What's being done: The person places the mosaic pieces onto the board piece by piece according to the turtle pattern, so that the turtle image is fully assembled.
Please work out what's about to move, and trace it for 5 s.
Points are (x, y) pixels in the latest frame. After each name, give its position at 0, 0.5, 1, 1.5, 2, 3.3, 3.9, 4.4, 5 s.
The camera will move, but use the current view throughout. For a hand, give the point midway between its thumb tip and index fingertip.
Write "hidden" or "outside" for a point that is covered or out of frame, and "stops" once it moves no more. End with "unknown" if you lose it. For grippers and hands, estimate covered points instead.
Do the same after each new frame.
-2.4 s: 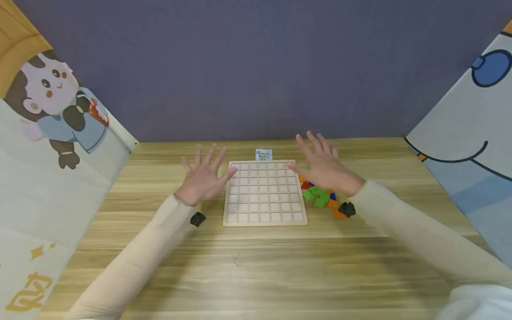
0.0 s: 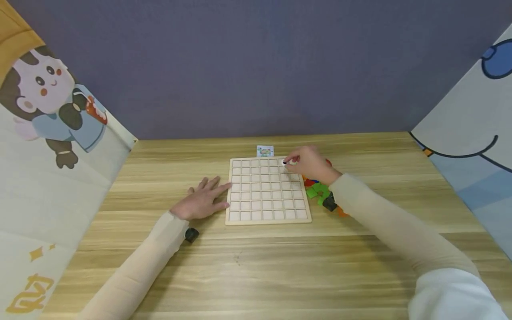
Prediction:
white eye tile: (285, 163) (241, 167) (235, 170) stops
green square tile: (306, 166) (306, 166) (306, 166) (306, 166) (306, 166) (306, 166) (305, 163) (305, 162) (249, 175)
right hand: (287, 166) (242, 171) (236, 174) (238, 170) (283, 155) (309, 167) (308, 165) (309, 164) (253, 180)

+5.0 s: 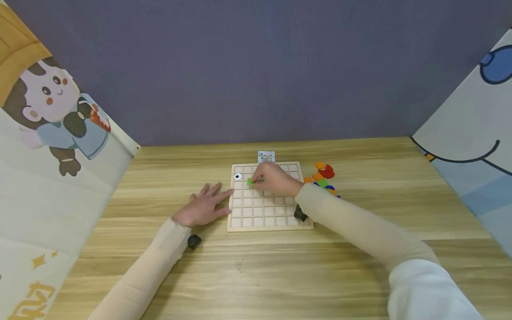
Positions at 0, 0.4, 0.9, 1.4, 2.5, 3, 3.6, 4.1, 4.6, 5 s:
green square tile: (250, 181) (239, 186) stops
red quarter-circle tile: (330, 174) (330, 174) (330, 174) (330, 174) (331, 174) (333, 174) (332, 174) (324, 170) (319, 165) (320, 165)
red quarter-circle tile: (322, 172) (322, 172) (322, 172) (322, 172) (322, 172) (322, 172) (322, 172) (311, 166) (303, 163) (303, 163)
red quarter-circle tile: (329, 168) (329, 168) (329, 168) (329, 168) (329, 168) (329, 168) (329, 168) (328, 160) (328, 150) (328, 150)
right hand: (255, 186) (241, 189) (240, 189) (247, 187) (334, 177) (335, 181) (332, 177) (332, 174) (319, 167) (322, 170)

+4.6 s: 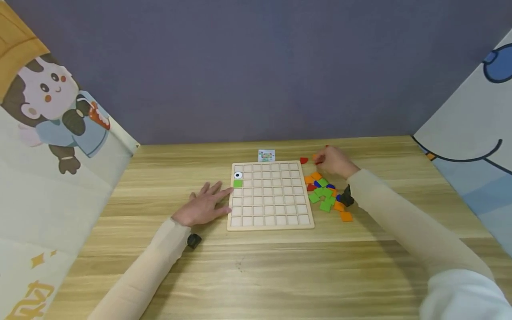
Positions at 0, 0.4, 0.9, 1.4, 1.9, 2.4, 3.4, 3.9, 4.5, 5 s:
red quarter-circle tile: (319, 164) (320, 164) (289, 165) (248, 170) (247, 175) stops
green square tile: (322, 182) (322, 182) (322, 182) (322, 182) (322, 182) (322, 182) (322, 182) (324, 185) (319, 176) (256, 183)
right hand: (319, 166) (322, 169) (289, 167) (249, 175) (248, 174) (247, 179) (316, 171) (330, 185) (323, 180) (261, 187)

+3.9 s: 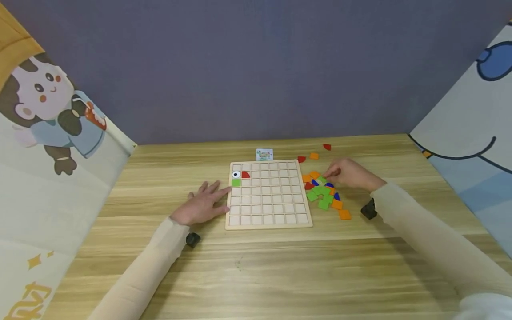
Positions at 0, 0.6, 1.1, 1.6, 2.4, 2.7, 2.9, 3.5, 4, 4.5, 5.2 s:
red quarter-circle tile: (327, 147) (327, 147) (327, 147) (327, 147) (327, 147) (327, 147) (327, 147) (326, 147) (323, 157) stops
green square tile: (322, 180) (317, 172) (255, 180) (245, 183) stops
green square tile: (324, 190) (324, 190) (324, 190) (324, 190) (324, 190) (324, 190) (324, 190) (324, 190) (324, 190) (323, 190) (303, 187)
right hand: (328, 180) (321, 175) (260, 183) (248, 186) (248, 187) (262, 176) (284, 165) (327, 150) (325, 160) (325, 190) (306, 191)

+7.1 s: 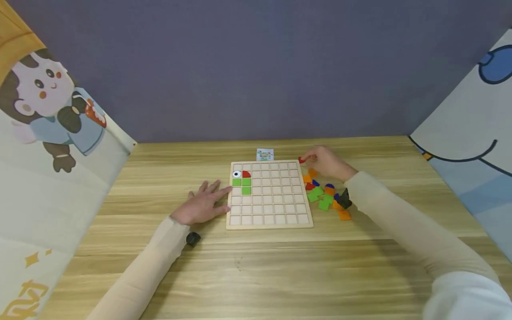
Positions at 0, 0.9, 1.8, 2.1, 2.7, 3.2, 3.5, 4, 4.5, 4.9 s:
red quarter-circle tile: (302, 160) (303, 160) (246, 197) stops
red quarter-circle tile: (325, 156) (325, 156) (325, 156) (325, 156) (325, 156) (325, 156) (325, 156) (323, 158) (291, 164) (264, 179)
right hand: (305, 163) (306, 164) (248, 202) (246, 201) (251, 196) (315, 154) (329, 158) (326, 162) (290, 166) (264, 184)

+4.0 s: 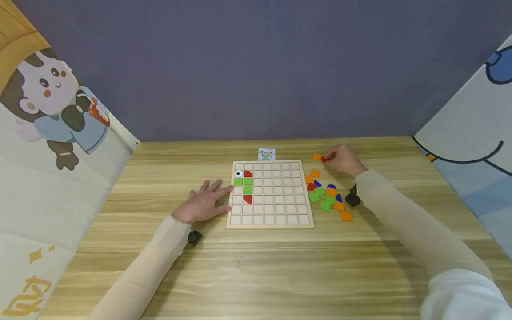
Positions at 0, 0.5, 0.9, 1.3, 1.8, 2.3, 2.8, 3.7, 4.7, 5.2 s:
red quarter-circle tile: (325, 158) (292, 164) (265, 179) (258, 181) stops
orange square tile: (315, 173) (315, 173) (315, 173) (315, 173) (315, 173) (315, 173) (313, 172) (283, 178) (257, 190) (257, 190)
right hand: (328, 162) (292, 166) (265, 183) (258, 186) (259, 187) (268, 182) (313, 174) (287, 183) (260, 194) (278, 181)

